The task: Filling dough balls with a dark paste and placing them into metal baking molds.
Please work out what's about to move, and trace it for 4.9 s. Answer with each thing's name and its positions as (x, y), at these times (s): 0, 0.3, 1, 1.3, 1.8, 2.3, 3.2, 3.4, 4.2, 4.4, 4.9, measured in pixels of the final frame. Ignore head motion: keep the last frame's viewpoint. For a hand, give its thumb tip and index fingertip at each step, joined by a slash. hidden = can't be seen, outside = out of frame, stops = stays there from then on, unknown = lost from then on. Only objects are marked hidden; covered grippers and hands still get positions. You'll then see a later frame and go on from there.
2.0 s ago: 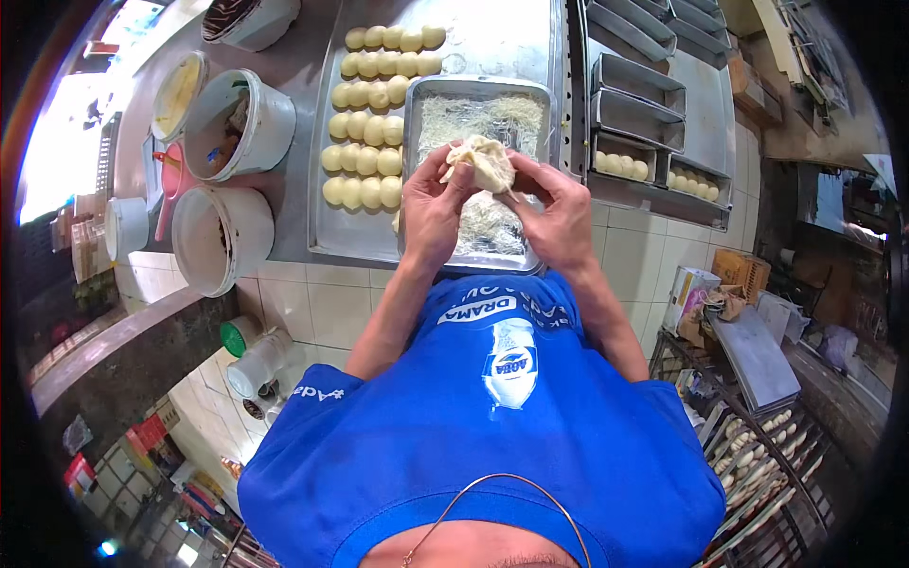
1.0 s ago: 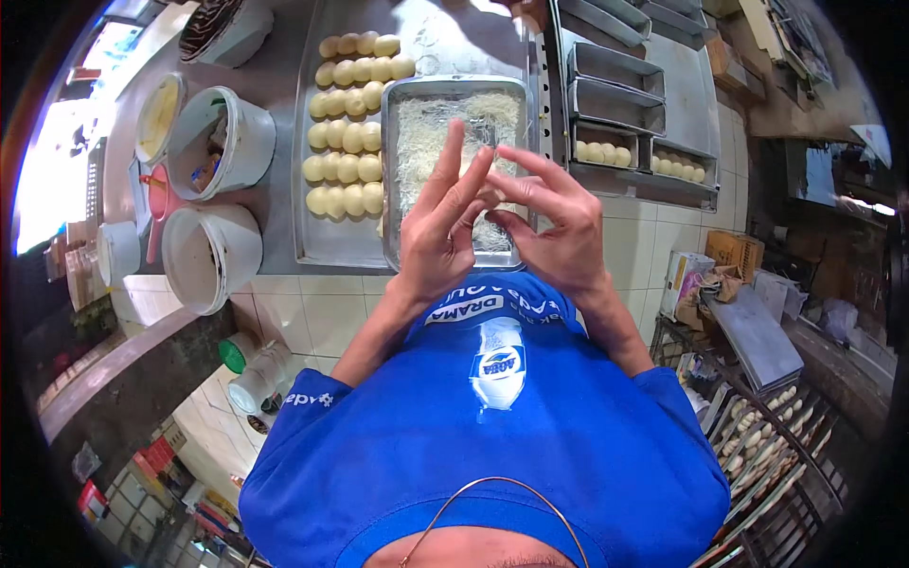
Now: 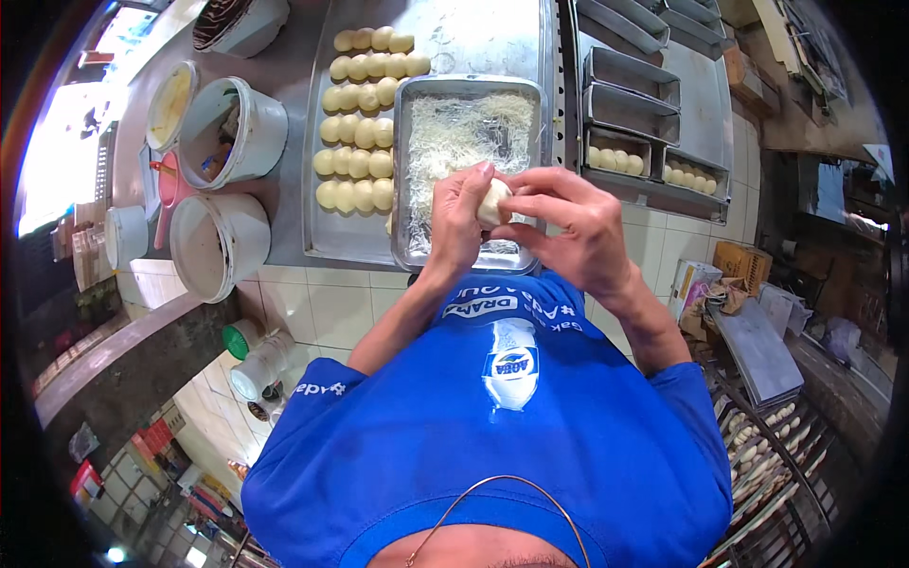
filled dough ball: (493, 202) (502, 188) (593, 120) (591, 129) (599, 116) stops
filled dough ball: hidden hidden outside outside outside (506, 94) (438, 183) (442, 179) (470, 167) (488, 203) (488, 212)
left hand: (480, 161)/(511, 191) (503, 152)/(528, 186) (585, 100)/(581, 109) (559, 67)/(548, 60) outside (468, 134)/(487, 108) (438, 190)/(439, 163) (447, 184)/(451, 159) (464, 182)/(451, 145) (482, 217)/(491, 172) (481, 216)/(485, 177)
right hand: (519, 218)/(505, 207) (531, 206)/(517, 188) (596, 118)/(600, 111) (600, 131)/(592, 125) (604, 148)/(603, 130) (490, 207)/(485, 190) (484, 186)/(475, 166) (464, 198)/(455, 178) (488, 197)/(489, 175) (499, 204)/(494, 180) (495, 211)/(490, 191)

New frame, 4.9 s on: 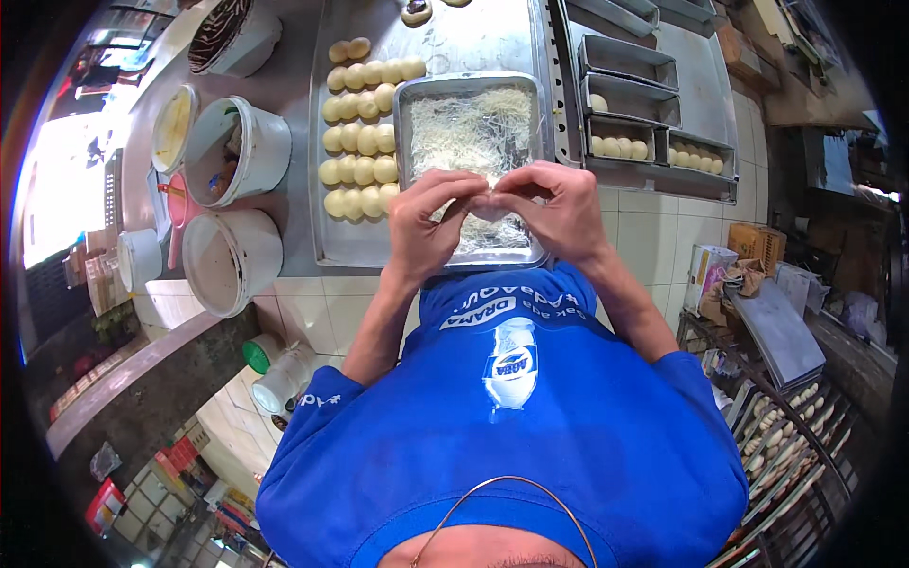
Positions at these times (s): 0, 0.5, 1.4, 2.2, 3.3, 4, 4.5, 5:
filled dough ball: (487, 203) (489, 203) (516, 209) (606, 143) (618, 117) (621, 109) stops
filled dough ball: hidden hidden (454, 28) (454, 28) (454, 28) (446, 64) (438, 165) (412, 160)
left hand: (486, 211)/(487, 171) (483, 214)/(494, 183) (513, 172)/(526, 206) (594, 115)/(618, 145) (519, 63)/(500, 59) (427, 80)/(435, 64) (420, 176)/(429, 156) (418, 164)/(416, 147)
right hand: (499, 205)/(492, 185) (501, 198)/(492, 181) (532, 230)/(519, 220) (625, 152)/(619, 131) (624, 108)/(631, 102) (507, 116)/(505, 115) (479, 158)/(470, 144) (444, 162)/(440, 142)

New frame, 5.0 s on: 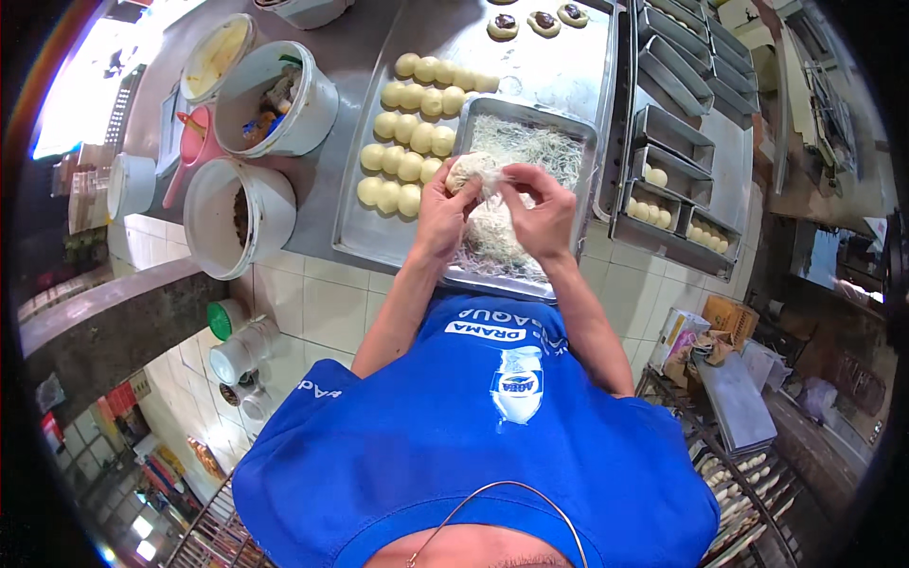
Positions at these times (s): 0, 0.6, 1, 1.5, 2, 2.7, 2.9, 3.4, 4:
filled dough ball: (472, 173) (488, 195) (464, 184) (485, 225) (538, 226) (616, 253) (637, 247) (668, 182) (671, 183)
left hand: (478, 179)/(478, 161) (474, 194)/(488, 180) (463, 193)/(461, 159) (473, 236)/(498, 204) (528, 238)/(558, 198) (631, 214)/(628, 236) (653, 210)/(658, 248) (654, 167)/(627, 160) (533, 38)/(520, 40)
right hand: (505, 185)/(508, 165) (494, 203)/(497, 184) (485, 215)/(487, 192) (499, 239)/(500, 224) (545, 240)/(547, 230) (625, 275)/(629, 262) (656, 261)/(656, 243) (668, 192)/(672, 182) (671, 189)/(676, 175)

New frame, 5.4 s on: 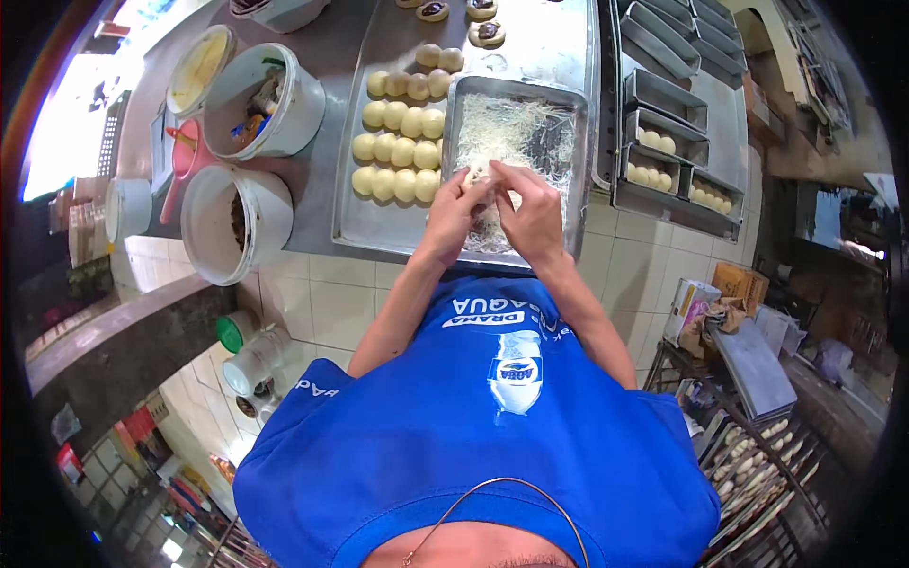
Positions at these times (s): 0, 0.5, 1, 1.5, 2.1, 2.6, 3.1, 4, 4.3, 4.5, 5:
filled dough ball: (480, 180) (474, 177) (497, 170) (503, 187) (566, 196) (612, 208) (665, 187) (665, 156) (678, 150) stops
filled dough ball: hidden hidden hidden (540, 24) (540, 24) (540, 24) (540, 24) (540, 24) (520, 24) (519, 14) (480, 179)
left hand: (482, 186)/(485, 173) (473, 177)/(485, 160) (491, 181)/(498, 158) (490, 199)/(514, 172) (543, 210)/(575, 172) (589, 170)/(610, 201) (659, 153)/(669, 192) (562, 67)/(544, 61) (513, 26)/(502, 23) (520, 20)/(516, 15) (452, 185)/(471, 174)
right hand: (497, 192)/(492, 166) (496, 193)/(492, 171) (510, 197)/(519, 166) (512, 207)/(514, 182) (557, 204)/(565, 190) (615, 232)/(622, 217) (672, 201)/(671, 186) (665, 165)/(663, 155) (639, 151)/(641, 131) (546, 181)/(540, 146) (549, 213)/(541, 200)

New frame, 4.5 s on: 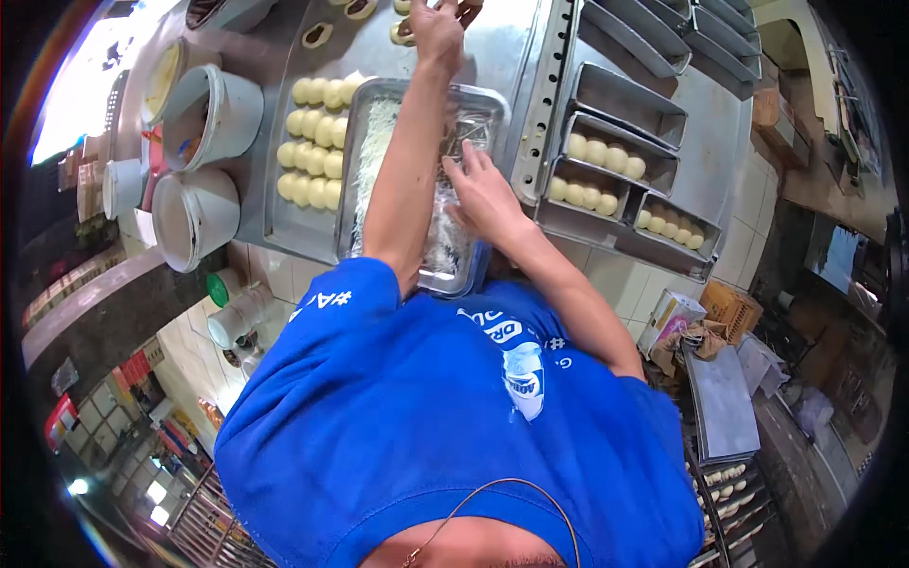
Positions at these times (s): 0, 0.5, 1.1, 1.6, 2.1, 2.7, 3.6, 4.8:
filled dough ball: (443, 4) (365, 200) (351, 201) (346, 198) (324, 213) (353, 264) (484, 249) (602, 98)
left hand: (444, 10)/(447, 3) (352, 199)/(374, 187) (364, 199)/(370, 174) (359, 207)/(366, 180) (336, 212)/(338, 176) (373, 263)/(387, 232) (474, 234)/(489, 213) (567, 83)/(575, 100)
right hand: (458, 193)/(451, 156) (452, 230)/(446, 216) (390, 204)/(389, 173) (371, 211)/(376, 186) (355, 229)/(359, 207) (376, 272)/(374, 257) (500, 263)/(499, 253) (596, 102)/(602, 89)

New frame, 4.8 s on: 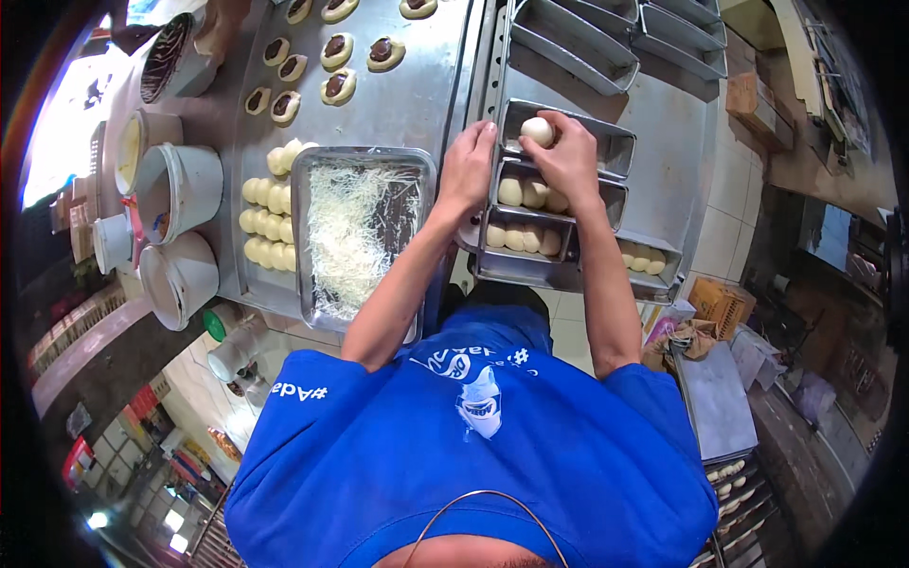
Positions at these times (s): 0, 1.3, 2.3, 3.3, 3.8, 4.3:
filled dough ball: (537, 133) (510, 143) stops
filled dough ball: (338, 87) (331, 249) (326, 282) (318, 278) (332, 322) (352, 331)
left hand: (493, 127)/(508, 139) (303, 265)/(321, 242) (319, 290)/(323, 255) (318, 289)/(301, 247) (338, 334)/(338, 304) (351, 337)/(347, 323)
right hand: (532, 138)/(540, 121) (374, 213)/(373, 195) (345, 291)/(346, 262) (345, 313)/(333, 293) (345, 343)/(337, 328) (372, 348)/(356, 337)

